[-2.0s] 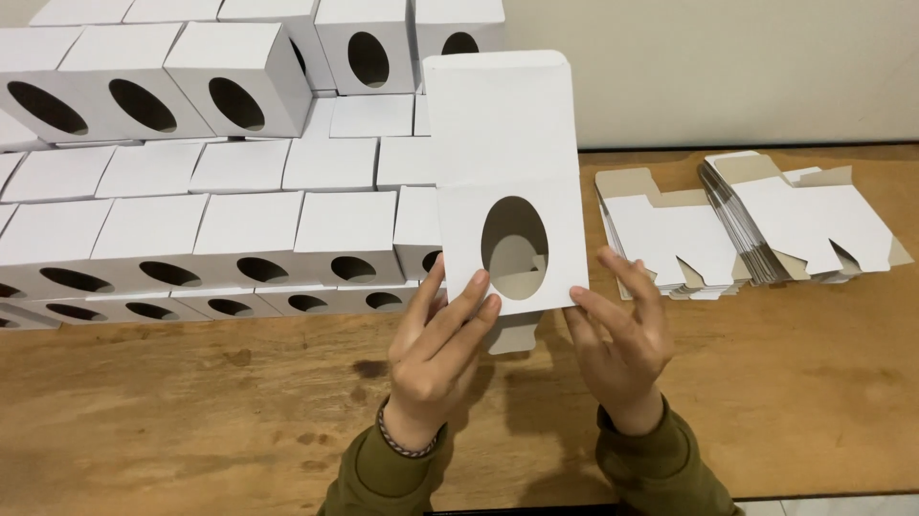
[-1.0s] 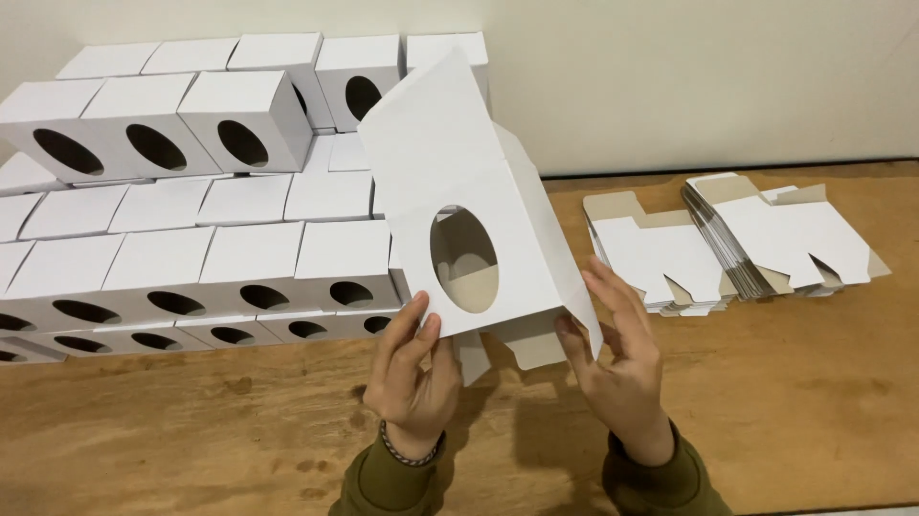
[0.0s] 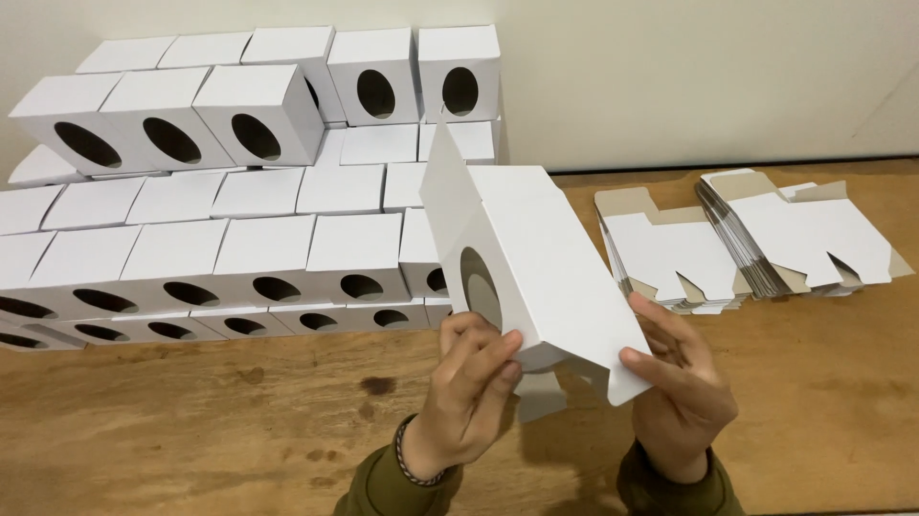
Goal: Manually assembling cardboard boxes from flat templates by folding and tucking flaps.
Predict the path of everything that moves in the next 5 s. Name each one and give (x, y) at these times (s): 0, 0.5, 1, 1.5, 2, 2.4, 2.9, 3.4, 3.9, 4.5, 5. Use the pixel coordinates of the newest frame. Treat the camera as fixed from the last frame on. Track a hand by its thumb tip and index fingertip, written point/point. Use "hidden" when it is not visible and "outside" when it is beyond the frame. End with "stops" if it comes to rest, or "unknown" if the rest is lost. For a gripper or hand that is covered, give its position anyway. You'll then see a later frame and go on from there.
white cardboard box with oval window: (528, 272) (529, 276) (531, 289) (548, 290) (522, 246) (501, 250) (537, 280) (610, 309) (598, 337) (612, 336) (574, 330)
left hand: (512, 366)/(512, 338) (495, 396)/(488, 318) (521, 433)/(531, 362) (500, 422)/(523, 365) (487, 330)/(502, 297) (482, 312)/(486, 319) (488, 323)/(491, 329) (545, 358)/(576, 318) (544, 373)/(571, 336) (576, 411)/(579, 352) (549, 346)/(556, 333)
right hand: (632, 356)/(628, 353) (634, 341)/(611, 345) (581, 361)/(612, 351) (605, 349)/(620, 339) (543, 292)/(534, 290) (531, 337)/(520, 304) (620, 328)/(616, 300) (675, 344)/(673, 325) (675, 375)/(623, 352) (625, 346)/(632, 332) (588, 349)/(588, 344)

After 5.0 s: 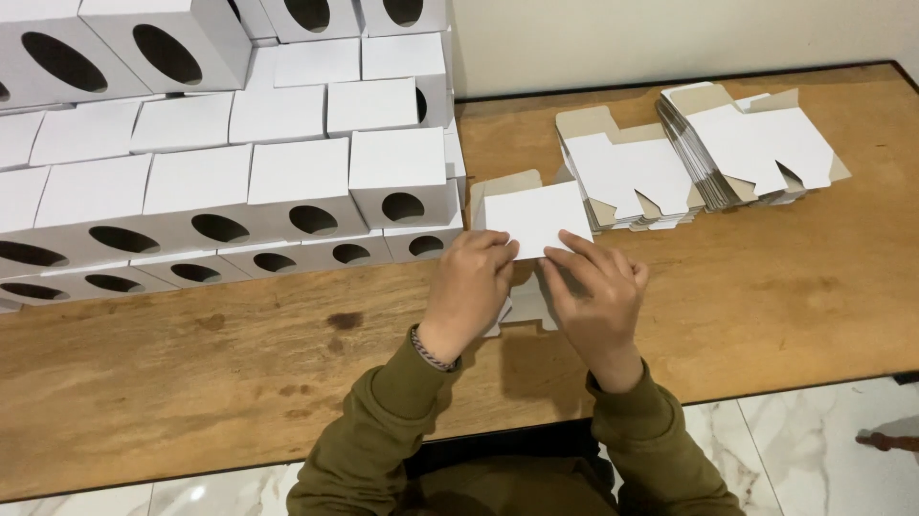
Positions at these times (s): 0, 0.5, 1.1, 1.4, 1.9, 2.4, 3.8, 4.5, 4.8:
white cardboard box with oval window: (533, 241) (525, 250) (519, 244) (530, 234) (549, 260) (549, 267) (546, 258) (535, 252) (540, 259)
left hand: (509, 259)/(516, 247) (505, 261)/(513, 252) (498, 253)/(504, 247) (499, 245)/(506, 237) (535, 308)/(524, 204) (521, 329)/(543, 231) (509, 296)/(538, 274) (521, 265)/(523, 254) (526, 256)/(527, 260)
right hand: (547, 259)/(546, 254) (544, 276)/(538, 264) (573, 257)/(552, 252) (578, 248)/(599, 212) (570, 271)/(564, 257) (587, 268)/(572, 253) (589, 272)/(563, 263) (537, 259)/(546, 259) (556, 275)/(555, 261)

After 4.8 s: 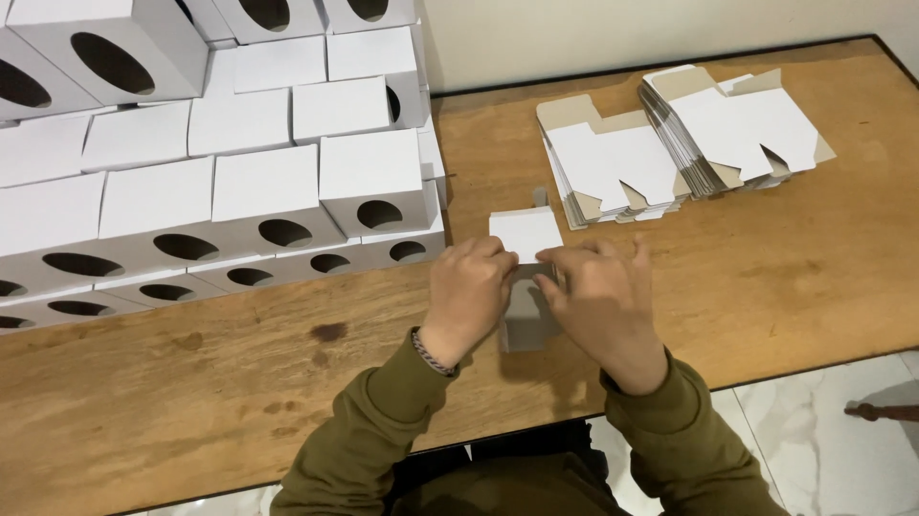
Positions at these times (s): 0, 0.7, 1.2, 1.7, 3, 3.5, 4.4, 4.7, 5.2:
white cardboard box with oval window: (526, 264) (511, 240) (536, 241) (543, 249) (529, 238) (527, 237) (534, 252) (529, 254) (523, 254)
left hand: (511, 262)/(513, 266) (510, 259)/(509, 266) (501, 263)/(492, 264) (518, 272)/(494, 231) (489, 286)/(501, 262) (505, 290)/(491, 241) (516, 243)/(491, 212) (520, 247)/(495, 215) (509, 246)/(491, 215)
right hand: (543, 280)/(541, 265) (562, 248)/(549, 247) (580, 263)/(577, 242) (561, 267)/(571, 241) (582, 273)/(574, 251) (581, 263)/(566, 263) (584, 269)/(561, 251) (572, 259)/(558, 253) (563, 259)/(543, 271)

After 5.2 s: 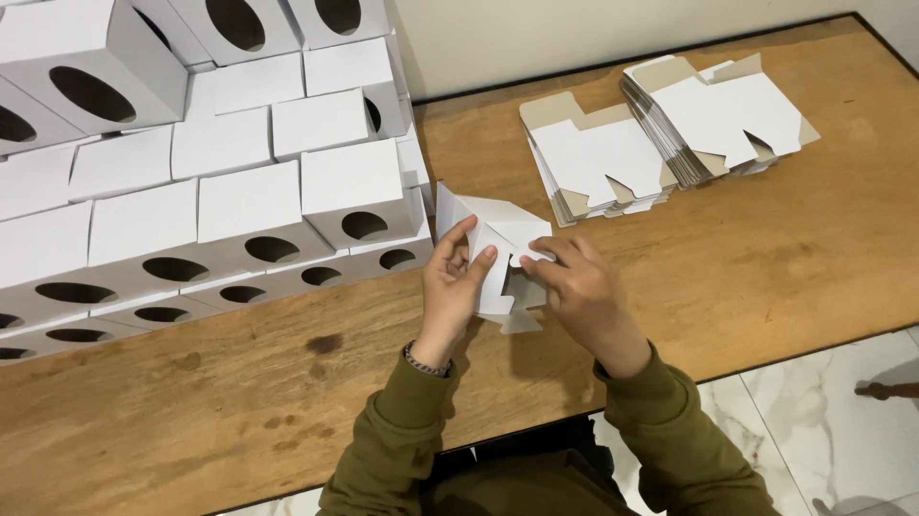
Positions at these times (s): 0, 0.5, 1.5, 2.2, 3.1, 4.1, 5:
white cardboard box with oval window: (505, 255) (503, 253) (510, 249) (516, 242) (512, 243) (499, 221) (539, 242)
left hand: (491, 247)/(472, 218) (490, 248)/(471, 213) (498, 263)/(468, 205) (488, 259)/(455, 205) (490, 256)/(486, 235) (494, 247)/(471, 227) (507, 259)/(480, 213)
right hand: (544, 257)/(526, 271) (533, 266)/(517, 267) (555, 269)/(542, 262) (575, 236)/(579, 232) (544, 256)/(562, 278) (527, 269)/(548, 238) (563, 289)/(583, 209)

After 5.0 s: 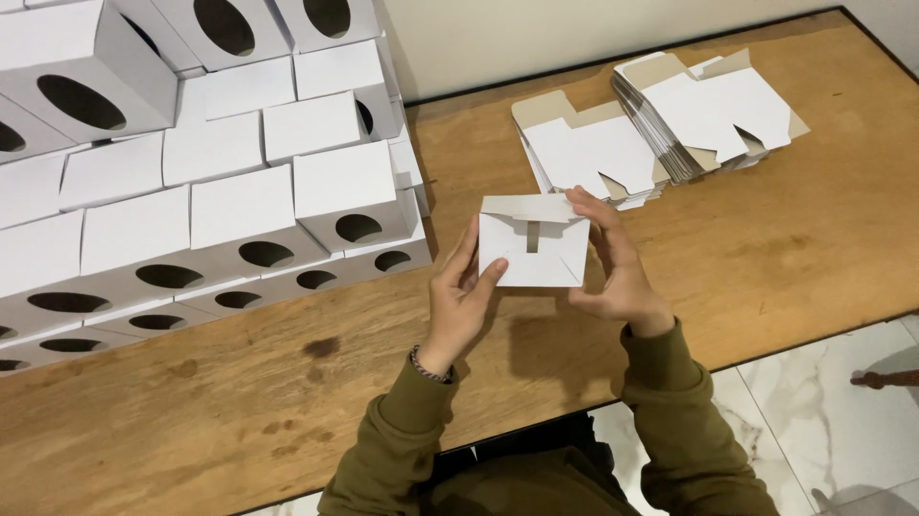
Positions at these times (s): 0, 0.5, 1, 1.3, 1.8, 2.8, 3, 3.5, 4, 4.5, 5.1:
white cardboard box with oval window: (533, 244) (516, 224) (507, 238) (514, 247) (516, 251) (507, 259) (508, 259) (511, 251) (515, 242) (509, 235) (541, 219)
left hand: (501, 261)/(474, 216) (491, 249)/(480, 235) (493, 241)/(467, 226) (512, 252)/(483, 236) (516, 261)/(487, 246) (499, 257)/(487, 245) (500, 255)/(488, 243) (475, 241)/(483, 237) (486, 245)/(481, 237) (476, 240)/(473, 232) (504, 279)/(507, 248)
right hand: (558, 290)/(575, 209) (498, 285)/(575, 232) (581, 271)/(547, 246) (553, 258)/(557, 215) (522, 268)/(545, 231) (521, 266)/(546, 248) (519, 265)/(542, 244) (524, 252)/(562, 206) (545, 238)/(551, 232) (569, 224)/(550, 221) (587, 262)/(584, 206)

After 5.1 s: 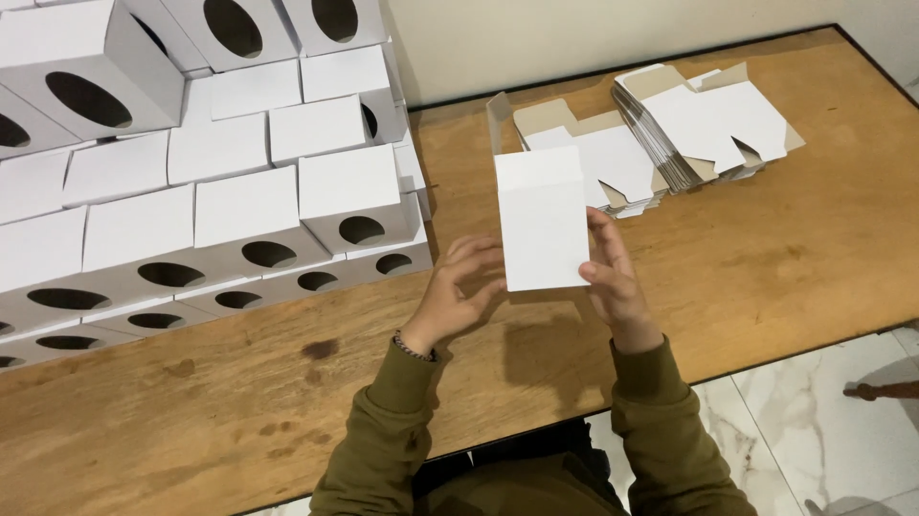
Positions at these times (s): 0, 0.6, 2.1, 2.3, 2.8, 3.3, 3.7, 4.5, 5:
white cardboard box with oval window: (543, 222) (512, 221) (524, 246) (524, 249) (537, 255) (537, 255) (520, 259) (538, 255) (529, 265)
left hand: (505, 282)/(509, 250) (505, 285)/(458, 195) (506, 297)/(475, 212) (503, 303)/(479, 212) (514, 316)/(495, 228) (439, 298)/(498, 230) (479, 259)/(487, 253) (502, 303)/(471, 222) (495, 326)/(482, 261)
right hand: (587, 266)/(585, 211) (531, 291)/(596, 236) (577, 239)/(575, 287) (572, 237)/(573, 285) (577, 206)/(570, 219) (588, 209)/(573, 230) (569, 213)/(560, 248) (588, 208)/(571, 233) (582, 231)/(593, 197)

